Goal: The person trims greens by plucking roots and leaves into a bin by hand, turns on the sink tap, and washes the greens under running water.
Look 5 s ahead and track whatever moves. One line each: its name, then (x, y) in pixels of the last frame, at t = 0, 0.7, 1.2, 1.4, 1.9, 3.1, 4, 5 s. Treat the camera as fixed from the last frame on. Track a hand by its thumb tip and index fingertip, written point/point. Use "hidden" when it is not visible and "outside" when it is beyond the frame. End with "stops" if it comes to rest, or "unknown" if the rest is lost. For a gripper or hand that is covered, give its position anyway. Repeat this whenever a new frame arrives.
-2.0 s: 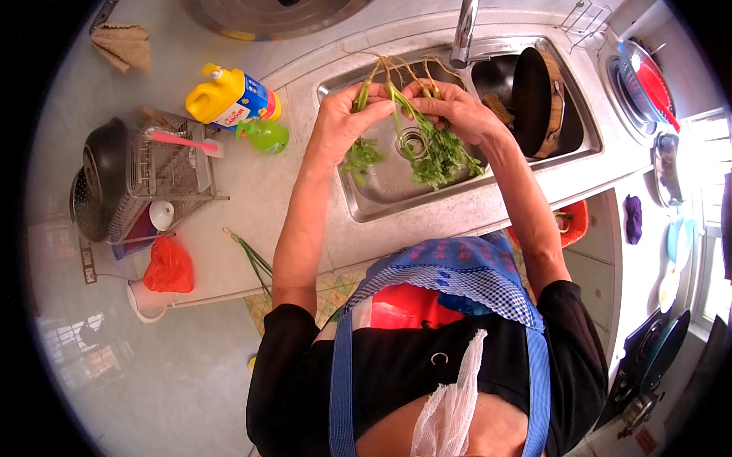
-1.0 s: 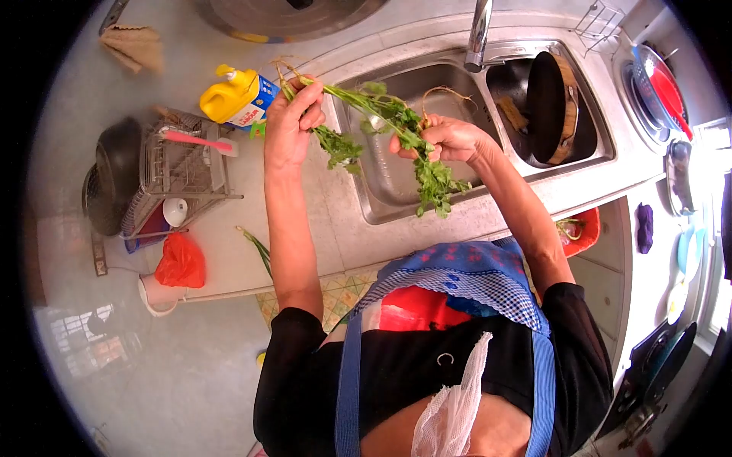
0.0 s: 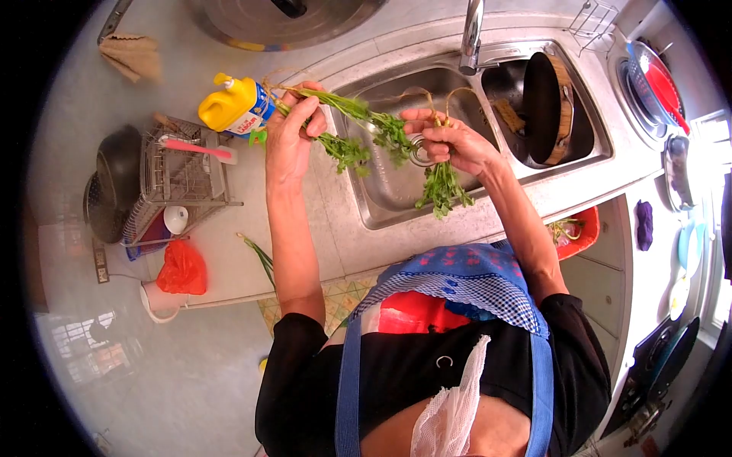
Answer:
cilantro sprigs with roots: (341, 123) (362, 134) (359, 129) (361, 133) (366, 137) (372, 139) stops
bunch of cilantro with roots: (441, 174) (447, 168) (449, 166) (452, 166) (453, 174) (463, 155) (444, 162) (462, 140)
left hand: (313, 98)/(319, 89) (337, 111)/(345, 99) (345, 114)/(350, 102) (348, 115)/(354, 101) (352, 113)/(359, 109) (353, 109)/(364, 105) (357, 113)/(366, 108) (369, 119)/(374, 113)
right hand: (424, 134)/(407, 121) (414, 145)/(410, 141) (422, 141)/(423, 143) (439, 130)/(435, 133) (450, 122)/(443, 127) (424, 121)/(417, 115) (403, 140)/(405, 141) (427, 123)/(428, 119)

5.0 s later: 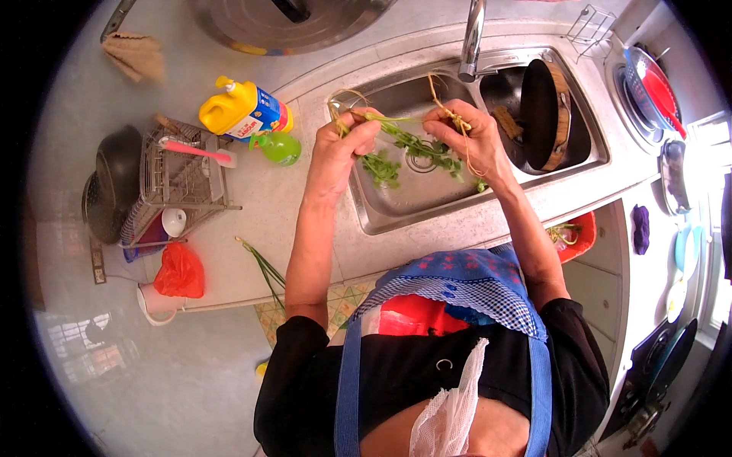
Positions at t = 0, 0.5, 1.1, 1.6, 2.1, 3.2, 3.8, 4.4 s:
cilantro sprigs with roots: (375, 146) (370, 161) (364, 145) (391, 150) (395, 139) (382, 151) stops
bunch of cilantro with roots: (464, 146) (484, 133) (468, 179) (568, 231) (570, 259) (450, 174) (454, 168) (468, 160)
left hand: (373, 124)/(377, 118) (379, 141)/(376, 141) (352, 105)/(348, 109) (368, 107)/(366, 112) (383, 98)/(380, 104) (377, 111)/(381, 114) (378, 112)/(386, 121) (383, 126)/(392, 120)
right hand: (430, 128)/(430, 125) (466, 97)/(465, 91) (460, 136)/(454, 134) (589, 199)/(576, 184) (587, 219)/(588, 213) (429, 131)/(426, 140) (434, 125)/(427, 131) (432, 122)/(423, 121)

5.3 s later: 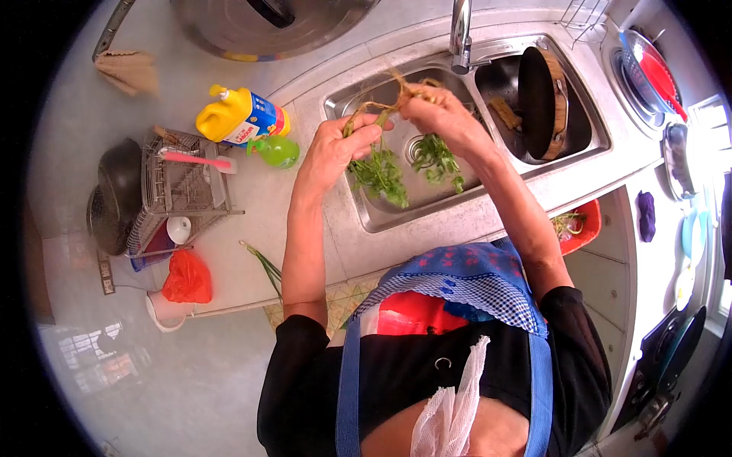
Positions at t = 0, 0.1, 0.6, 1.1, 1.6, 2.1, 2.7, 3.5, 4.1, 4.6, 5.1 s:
cilantro sprigs with roots: (375, 162) (375, 159) (362, 147) (369, 134) (374, 135) (390, 152) (379, 154) (397, 124) (410, 127) (417, 114) (399, 136)
bunch of cilantro with roots: (435, 146) (445, 138) (539, 182) (571, 258) (576, 250) (447, 144) (573, 153) (542, 206) (448, 183) (463, 172) (451, 181)
left hand: (378, 129)/(386, 126) (373, 126)/(381, 125) (333, 105)/(347, 101) (322, 93)/(340, 86) (321, 93)/(340, 81) (373, 107)/(387, 98) (386, 122)/(392, 124) (360, 86)/(375, 86) (393, 114)/(410, 113) (360, 123)/(368, 122) (386, 115)/(394, 113)
right hand: (404, 110)/(401, 117) (423, 91)/(423, 98) (549, 136)/(542, 140) (589, 217)/(592, 215) (589, 205)/(588, 201) (432, 137)/(427, 120) (569, 129)/(566, 120) (534, 172)/(526, 165) (435, 147)/(429, 149) (448, 144)/(444, 141) (431, 154)/(424, 151)

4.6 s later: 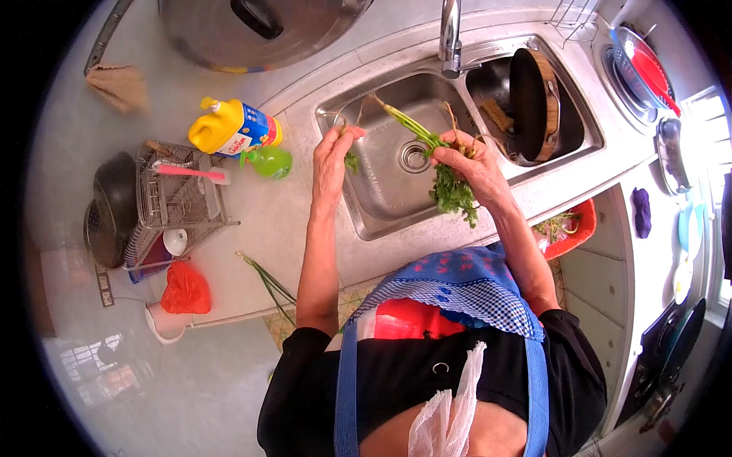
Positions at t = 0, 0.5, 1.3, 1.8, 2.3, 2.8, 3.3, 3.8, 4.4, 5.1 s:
cilantro sprigs with roots: (407, 122) (389, 146) (358, 147) (361, 145) (361, 149) (356, 151) (356, 169) (378, 150) (372, 139) (377, 138)
bunch of cilantro with roots: (455, 181) (444, 190) (463, 189) (458, 174) (437, 188) (445, 188) (494, 158) (606, 233) (554, 265) (527, 181)
left hand: (350, 133)/(358, 131) (375, 126)/(384, 123) (321, 111)/(332, 103) (341, 106)/(334, 105) (339, 103)/(331, 106) (336, 113)/(332, 110) (370, 149)/(368, 141) (345, 111)/(352, 106) (333, 98)/(343, 95) (339, 127)/(347, 117)
right hand: (439, 152)/(436, 150) (423, 163)/(416, 160) (437, 158)/(423, 151) (430, 144)/(420, 138) (399, 164)/(394, 154) (410, 162)/(401, 163) (471, 130)/(469, 134) (632, 202)/(626, 195) (557, 225)/(560, 225) (512, 148)/(504, 141)

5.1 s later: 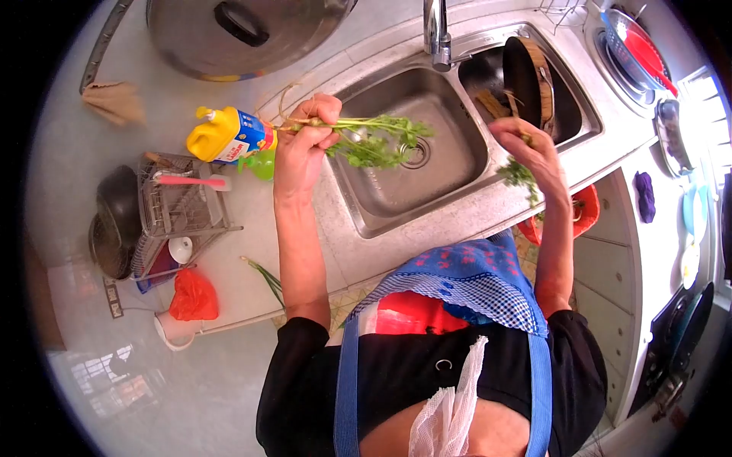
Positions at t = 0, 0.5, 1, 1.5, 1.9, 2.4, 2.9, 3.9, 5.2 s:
cilantro sprigs with roots: (361, 135) (359, 151) (370, 156) (362, 181) (366, 157) (358, 159) (357, 145) (336, 134) (362, 141)
bunch of cilantro with roots: (520, 169) (440, 155) (422, 148) (522, 116) (598, 222) (567, 246) (509, 184) (428, 186) (623, 247)
left hand: (324, 127)/(330, 117) (321, 144)/(323, 136) (346, 132)/(351, 109) (376, 146)/(378, 136) (339, 115)/(351, 103) (309, 106)/(325, 91) (302, 99)/(314, 87) (290, 109)/(292, 102) (331, 105)/(332, 95)
right hand: (503, 136)/(494, 130) (393, 143)/(384, 135) (380, 141)/(380, 137) (473, 108)/(463, 94) (622, 179)/(625, 174) (582, 203)/(583, 199) (517, 130)/(509, 123) (397, 160)/(395, 160) (639, 210)/(636, 209)

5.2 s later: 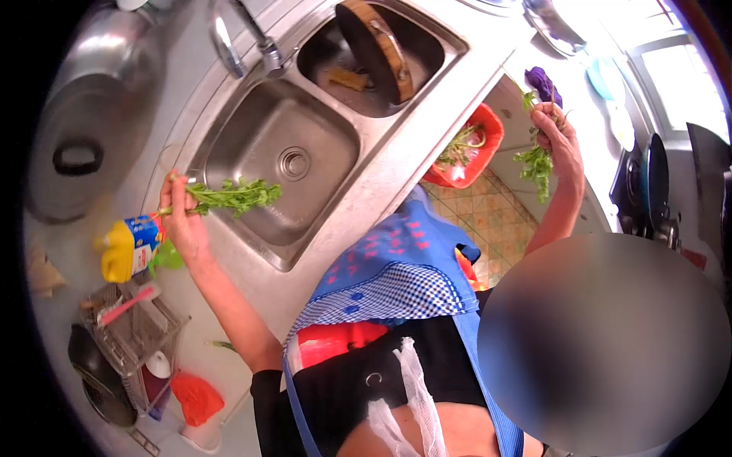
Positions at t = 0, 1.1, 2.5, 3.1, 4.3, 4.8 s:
cilantro sprigs with roots: (224, 197) (236, 214) hidden hidden hidden hidden
bunch of cilantro with roots: (538, 158) (254, 203) (255, 211) (261, 247) (275, 207) (282, 219)
green onion: (225, 345) (225, 345) (245, 370) (209, 292) (248, 241) (261, 240)
left hand: (180, 182)/(178, 170) (204, 194)/(208, 182) (232, 343)/(226, 355) (223, 272)/(211, 265) (212, 199)/(203, 191) (154, 222)/(153, 222)
right hand: (539, 112)/(536, 112) (209, 192)/(208, 189) (227, 189)/(235, 198) (224, 224)/(225, 217) (240, 196)/(241, 195) (248, 209)/(245, 204)

